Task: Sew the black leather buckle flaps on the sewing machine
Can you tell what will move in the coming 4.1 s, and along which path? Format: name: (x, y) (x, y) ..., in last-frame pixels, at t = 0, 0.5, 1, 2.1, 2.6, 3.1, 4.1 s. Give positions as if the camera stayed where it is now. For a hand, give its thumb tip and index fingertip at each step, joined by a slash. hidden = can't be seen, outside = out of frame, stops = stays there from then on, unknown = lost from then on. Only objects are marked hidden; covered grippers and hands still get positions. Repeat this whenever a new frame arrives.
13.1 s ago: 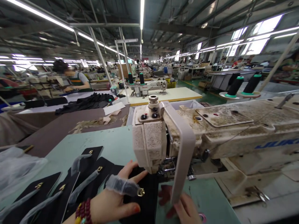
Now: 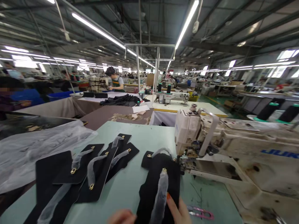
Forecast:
black leather flap with wrapped handle: (160, 192) (160, 166) (165, 156) (164, 152) (164, 151) (163, 150) (158, 158)
right hand: (168, 191)/(162, 186) (174, 182)/(173, 196) unknown

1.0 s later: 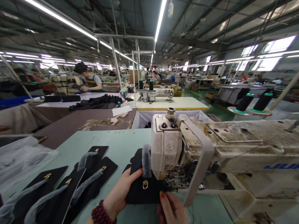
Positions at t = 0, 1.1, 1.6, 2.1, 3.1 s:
black leather flap with wrapped handle: (145, 176) (144, 171) (144, 170) (142, 168) (136, 184)
left hand: (146, 170)/(147, 168) (148, 182)/(152, 179) (147, 180)/(150, 177) (147, 181)/(149, 179) (149, 192)/(150, 199)

